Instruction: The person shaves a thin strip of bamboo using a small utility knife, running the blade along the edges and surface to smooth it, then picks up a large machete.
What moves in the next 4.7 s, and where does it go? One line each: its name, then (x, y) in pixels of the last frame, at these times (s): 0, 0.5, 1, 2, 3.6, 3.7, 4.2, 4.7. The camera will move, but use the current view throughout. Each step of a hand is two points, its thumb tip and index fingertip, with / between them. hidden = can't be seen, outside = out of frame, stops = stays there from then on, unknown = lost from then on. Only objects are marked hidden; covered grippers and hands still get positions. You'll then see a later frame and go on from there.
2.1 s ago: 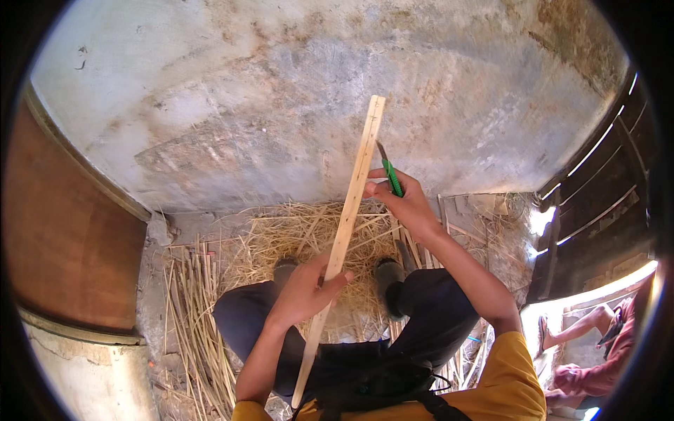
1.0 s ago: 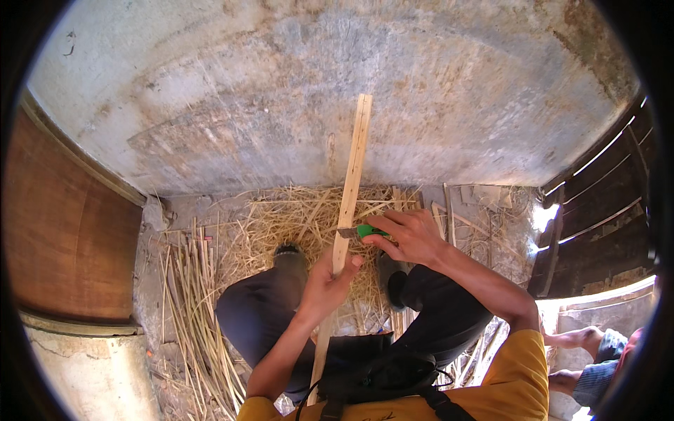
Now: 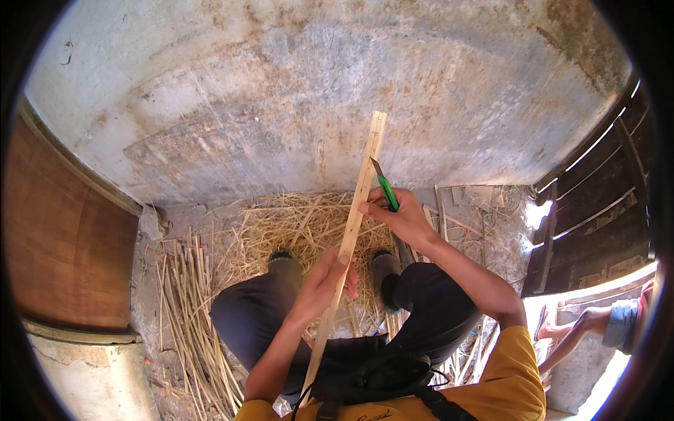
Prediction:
thin bamboo strip: (347, 253) (332, 249) (330, 251) (330, 252) (340, 260) (341, 257) (327, 256) (330, 256)
green utility knife: (386, 189) (364, 230) (355, 238) (362, 227) (403, 175) (403, 175) (356, 232) (355, 234)
left hand: (344, 255)/(352, 265) (334, 253)/(340, 263) (338, 255)/(339, 258) (338, 261)/(338, 261) (349, 253)/(358, 263) (353, 244)/(356, 248) (351, 253)/(341, 251) (348, 251)/(336, 250)
right hand: (362, 208)/(361, 205) (361, 240)/(358, 224) (356, 249)/(355, 231) (362, 237)/(363, 221) (374, 179)/(374, 166) (374, 180)/(376, 169) (358, 240)/(355, 224) (355, 242)/(354, 226)

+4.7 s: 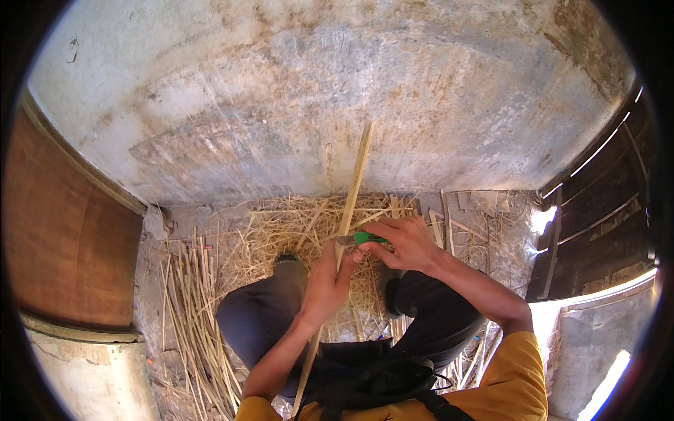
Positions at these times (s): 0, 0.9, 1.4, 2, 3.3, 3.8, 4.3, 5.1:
thin bamboo strip: (338, 260) (357, 263) (358, 263) (359, 263) (342, 260) (348, 261) (334, 242) (331, 247)
green utility knife: (364, 238) (431, 169) (425, 174) (418, 176) (429, 167) (401, 184) (382, 210) (358, 232)
left hand: (356, 255)/(344, 254) (360, 258)/(364, 273) (351, 251)/(369, 272) (359, 267)/(369, 274) (352, 268)/(351, 247) (357, 268)/(352, 258) (348, 262)/(344, 256) (346, 256)/(335, 253)
right hand: (364, 246)/(364, 230) (434, 166)/(431, 169) (399, 173)/(399, 167) (390, 182)/(390, 174) (411, 168)/(410, 161) (376, 200)/(373, 191) (376, 221)/(377, 207) (357, 241)/(359, 226)

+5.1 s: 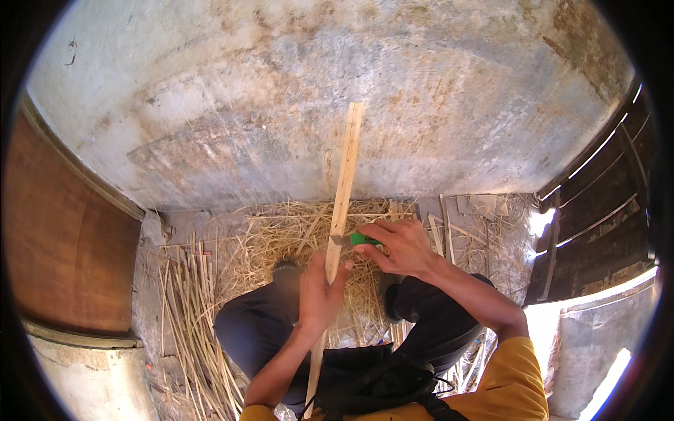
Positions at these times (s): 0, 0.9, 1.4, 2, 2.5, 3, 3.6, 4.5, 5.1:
thin bamboo strip: (333, 255) (350, 263) (337, 258) (332, 257) (330, 258) (337, 264) (346, 262) (332, 257) (335, 263)
green utility knife: (360, 239) (405, 175) (419, 166) (356, 246) (357, 240) (380, 187) (407, 186) (359, 248) (371, 218)
left hand: (348, 264)/(337, 260) (361, 270)/(350, 268) (344, 266)/(343, 264) (351, 265)/(340, 266) (343, 263)/(330, 266) (343, 269)/(329, 266) (352, 267)/(346, 266) (342, 260)/(335, 257) (345, 264)/(334, 262)
right hand: (359, 248)/(361, 233) (400, 176)/(400, 172) (421, 168)/(416, 175) (354, 259)/(354, 239) (356, 250)/(357, 232) (376, 197)/(379, 181) (389, 192)/(386, 192) (357, 260)/(355, 239) (367, 225)/(369, 212)

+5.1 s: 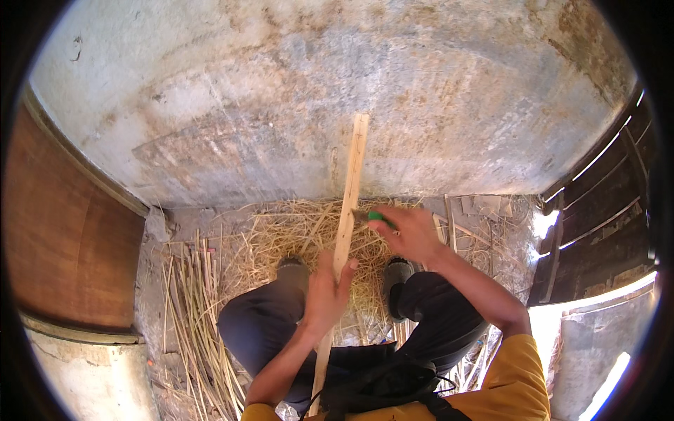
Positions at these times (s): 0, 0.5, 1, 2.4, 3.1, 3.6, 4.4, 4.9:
thin bamboo strip: (340, 261) (341, 257) (340, 257) (358, 271) (356, 261) (338, 262) (336, 263) (345, 267)
green utility knife: (377, 217) (395, 205) (366, 243) (433, 180) (425, 177) (362, 249) (359, 248) (397, 178)
left hand: (350, 262)/(340, 260) (347, 260)/(348, 259) (350, 262)/(342, 261) (362, 274)/(365, 281) (345, 257)/(361, 271) (368, 271)/(355, 262) (363, 268)/(348, 267) (373, 276)/(349, 278)
right hand: (372, 224)/(374, 210) (392, 206)/(394, 199) (361, 254)/(364, 239) (426, 160)/(413, 160) (405, 179)/(401, 167) (365, 260)/(360, 242) (361, 257)/(356, 241) (389, 188)/(393, 179)

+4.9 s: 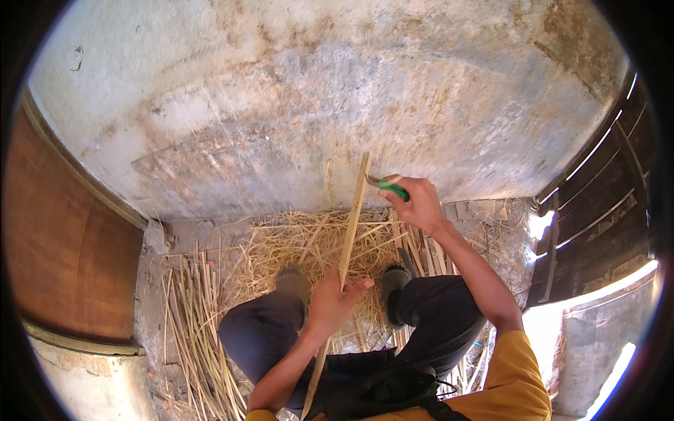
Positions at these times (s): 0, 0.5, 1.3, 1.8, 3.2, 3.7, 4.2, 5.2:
thin bamboo strip: (342, 274) (342, 272) (350, 276) (357, 278) (340, 260) (340, 265) stops
green utility knife: (390, 186) (393, 187) (433, 170) (416, 186) (362, 242) (371, 219) (386, 190) (399, 189)
left hand: (369, 281)/(347, 284) (366, 280)/(348, 273) (369, 284)/(354, 286) (357, 270)/(370, 293) (340, 268)/(347, 266) (339, 272)/(344, 273) (347, 280)/(343, 281) (342, 269)/(353, 276)
right hand: (383, 196)/(386, 187) (384, 192)/(385, 185) (422, 165)/(425, 170) (393, 182)/(387, 180) (362, 252)/(364, 237) (370, 226)/(375, 214) (384, 196)/(387, 189) (397, 191)/(399, 187)

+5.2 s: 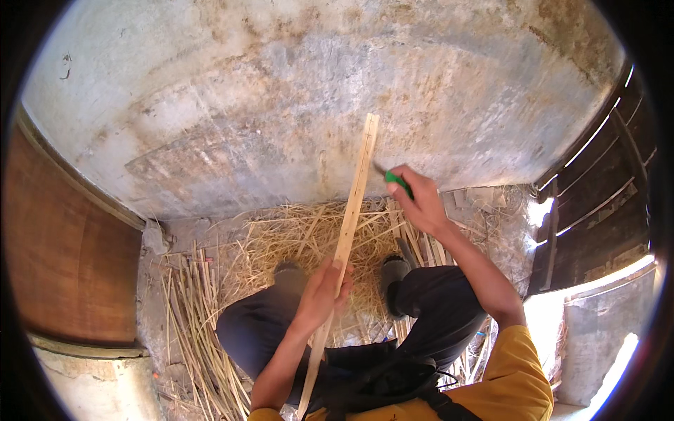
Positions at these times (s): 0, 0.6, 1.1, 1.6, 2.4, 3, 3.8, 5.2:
green utility knife: (394, 179) (357, 237) (366, 215) (417, 154) (355, 242) (354, 240) (381, 184) (413, 164)
left hand: (338, 262)/(350, 269) (344, 262)/(343, 252) (347, 266)/(345, 264) (358, 272)/(355, 275) (335, 264)/(340, 282) (335, 261)/(336, 285) (342, 270)/(342, 292) (343, 265)/(327, 263)
right hand: (392, 181)/(394, 177) (358, 249)/(355, 233) (364, 228)/(364, 214) (414, 160)/(414, 163) (354, 256)/(353, 238) (351, 252)/(351, 234) (376, 189)/(380, 183) (409, 173)/(412, 165)

